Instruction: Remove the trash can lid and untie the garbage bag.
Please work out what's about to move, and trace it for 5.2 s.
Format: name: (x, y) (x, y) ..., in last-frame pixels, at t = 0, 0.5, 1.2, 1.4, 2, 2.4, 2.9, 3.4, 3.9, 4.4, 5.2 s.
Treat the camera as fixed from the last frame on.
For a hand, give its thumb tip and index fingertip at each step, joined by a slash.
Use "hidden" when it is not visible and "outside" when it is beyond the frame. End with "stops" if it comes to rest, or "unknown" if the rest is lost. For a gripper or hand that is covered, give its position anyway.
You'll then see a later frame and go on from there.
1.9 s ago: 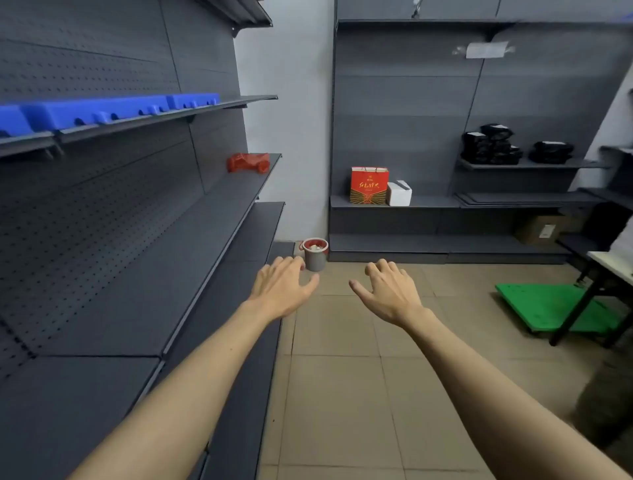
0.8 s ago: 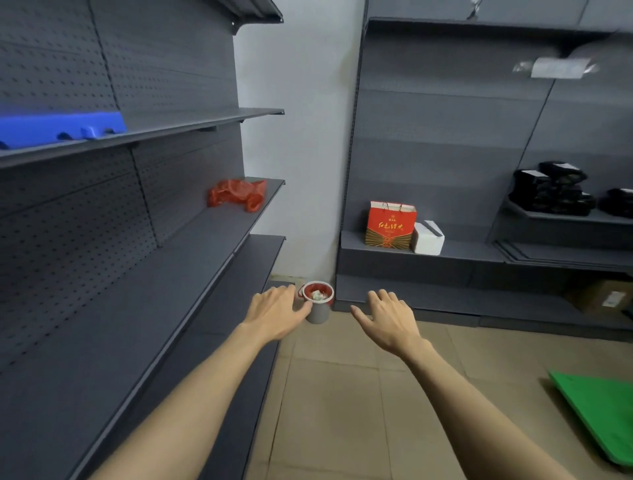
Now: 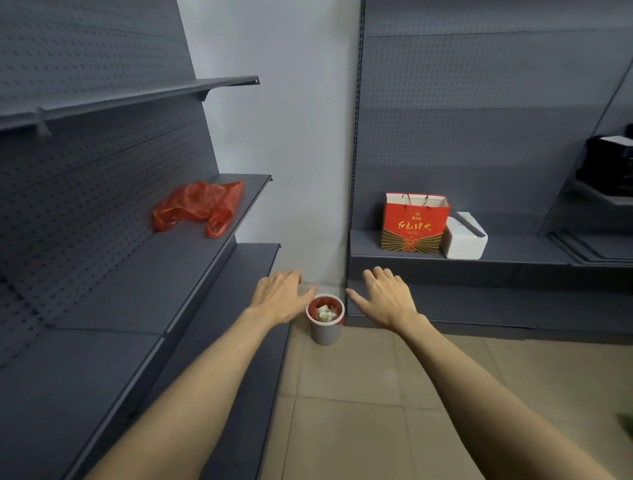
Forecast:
white plastic ring lid: (325, 310) (325, 310) (325, 310) (325, 310) (325, 310) (324, 313) (322, 313) (338, 304) (374, 330) (368, 355) (361, 347)
left hand: (314, 285)/(297, 286) (317, 234)/(305, 238) (310, 228)/(305, 229) (311, 249)/(306, 248) (312, 302)/(308, 301) (310, 309)/(307, 309) (306, 309)/(304, 309) (322, 297)/(319, 297) (359, 319)/(357, 318) (351, 344)/(351, 344) (348, 294)/(345, 294)
right hand: (349, 288)/(368, 284) (340, 236)/(353, 235) (334, 231)/(341, 233) (336, 253)/(341, 254) (338, 301)/(342, 300) (340, 306)/(343, 306) (338, 306)/(340, 307) (358, 303)/(360, 302) (395, 335)/(397, 337) (387, 360)/(389, 359) (363, 297)/(368, 301)

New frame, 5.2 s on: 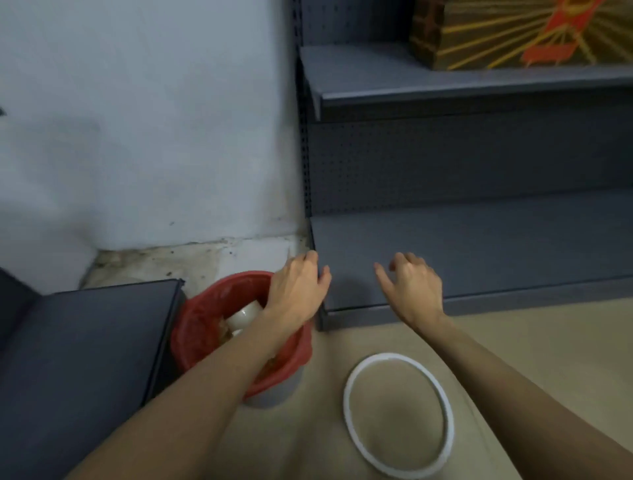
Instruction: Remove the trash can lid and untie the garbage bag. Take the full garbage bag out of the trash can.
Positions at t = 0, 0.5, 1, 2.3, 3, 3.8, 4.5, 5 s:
full red garbage bag: (237, 329) (237, 329) (247, 335) (234, 335) (235, 336) (238, 338) (236, 342) (241, 345)
left hand: (326, 263)/(315, 262) (170, 313)/(167, 322) (180, 335)/(182, 336) (165, 283)/(171, 294) (223, 264)/(229, 261) (230, 288)/(219, 284) (225, 302)/(231, 299) (233, 294)/(243, 303)
right hand: (378, 265)/(395, 273) (285, 279)/(299, 285) (294, 278)/(288, 309) (292, 265)/(294, 275) (244, 271)/(244, 267) (235, 280)/(232, 297) (225, 312)/(227, 328) (222, 292)/(225, 305)

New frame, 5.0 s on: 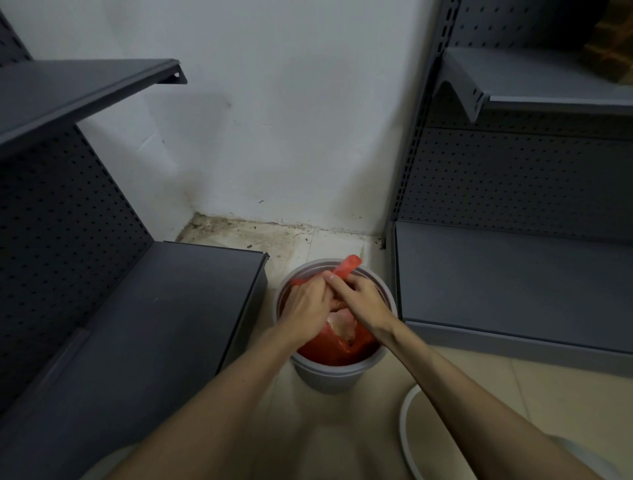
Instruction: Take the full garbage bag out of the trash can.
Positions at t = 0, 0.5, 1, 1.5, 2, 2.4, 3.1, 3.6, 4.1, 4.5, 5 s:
left hand: (333, 278)/(339, 289) (326, 294)/(331, 295) (324, 305)/(332, 299) (323, 296)/(324, 295) (303, 294)/(300, 295) (320, 291)/(317, 292) (335, 288)/(334, 301) (332, 295)/(332, 302) (333, 310)/(343, 298) (316, 284)/(317, 290) (282, 305)/(276, 312)
right hand: (326, 274)/(322, 287) (336, 289)/(329, 303) (336, 302)/(332, 311) (335, 299)/(329, 311) (377, 288)/(366, 300) (342, 295)/(342, 285) (347, 292)/(337, 298) (339, 296)/(336, 305) (339, 302)/(333, 296) (358, 282)/(352, 294) (389, 300)/(387, 313)

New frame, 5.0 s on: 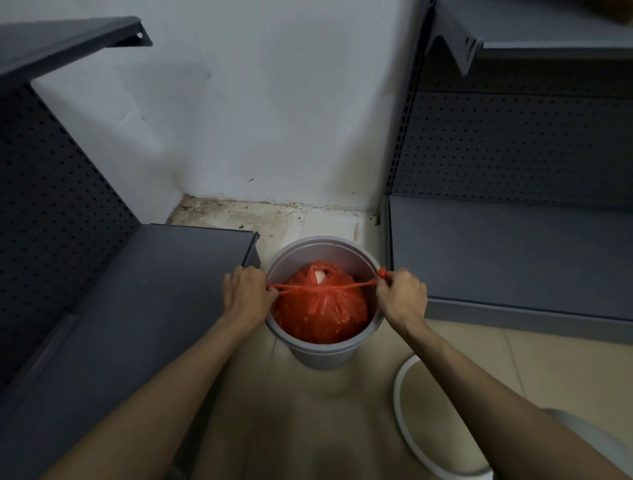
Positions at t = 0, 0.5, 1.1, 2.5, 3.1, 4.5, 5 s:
left hand: (271, 283)/(265, 290) (300, 259)/(296, 261) (335, 254)/(335, 252) (331, 283)/(331, 293) (334, 280)/(333, 278) (309, 269)/(308, 283) (316, 275)/(324, 271)
right hand: (380, 274)/(378, 287) (354, 251)/(351, 264) (322, 277)/(320, 279) (340, 289)/(332, 287) (340, 283)/(329, 278) (357, 273)/(351, 289) (355, 283)/(340, 274)

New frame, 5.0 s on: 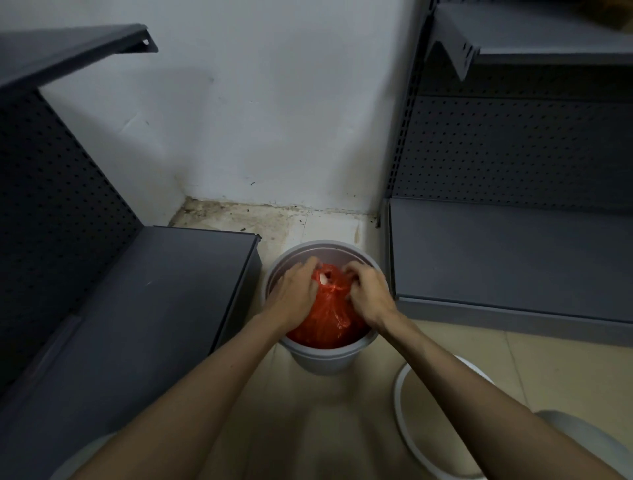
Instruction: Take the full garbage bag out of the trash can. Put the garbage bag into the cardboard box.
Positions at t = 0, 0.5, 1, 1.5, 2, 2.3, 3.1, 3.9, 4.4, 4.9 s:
full red garbage bag: (327, 312) (328, 312) (332, 223) hidden hidden hidden hidden hidden hidden hidden
left hand: (317, 276)/(325, 272) (326, 284)/(329, 278) (327, 124)/(324, 131) unknown
right hand: (356, 284)/(341, 276) (335, 289)/(330, 286) (342, 130)/(322, 129) unknown

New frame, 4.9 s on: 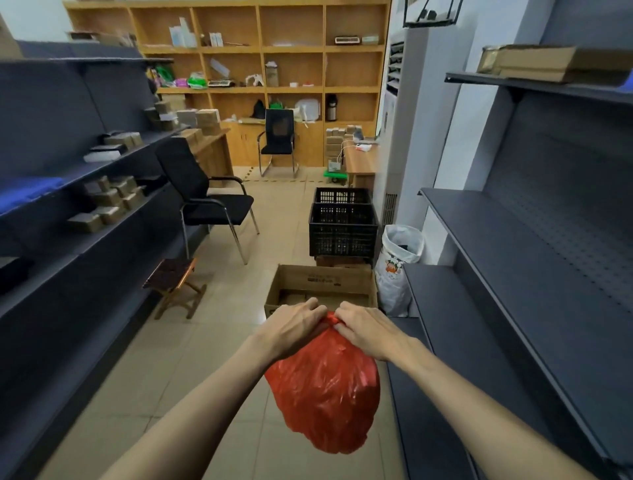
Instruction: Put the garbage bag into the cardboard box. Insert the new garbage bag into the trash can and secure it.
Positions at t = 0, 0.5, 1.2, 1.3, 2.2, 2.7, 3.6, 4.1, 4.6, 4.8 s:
full red garbage bag: (324, 388) (321, 267) (332, 219) (330, 217) (325, 263) (326, 260) (326, 260) hidden hidden hidden
left hand: (332, 322)/(322, 317) (329, 238)/(322, 240) (334, 208)/(329, 210) (332, 208)/(327, 210) (326, 261)/(326, 260) (328, 258)/(328, 255) (373, 165)/(368, 167) (405, 181)/(403, 185) (404, 232)/(414, 238) (359, 284)/(377, 295)
right hand: (333, 319)/(340, 324) (332, 239)/(334, 242) (335, 210)/(334, 212) (333, 209)/(332, 212) (329, 263)/(327, 262) (330, 257)/(331, 257) (377, 168)/(381, 174) (410, 182)/(414, 194) (394, 247)/(385, 267) (338, 294)/(322, 321)

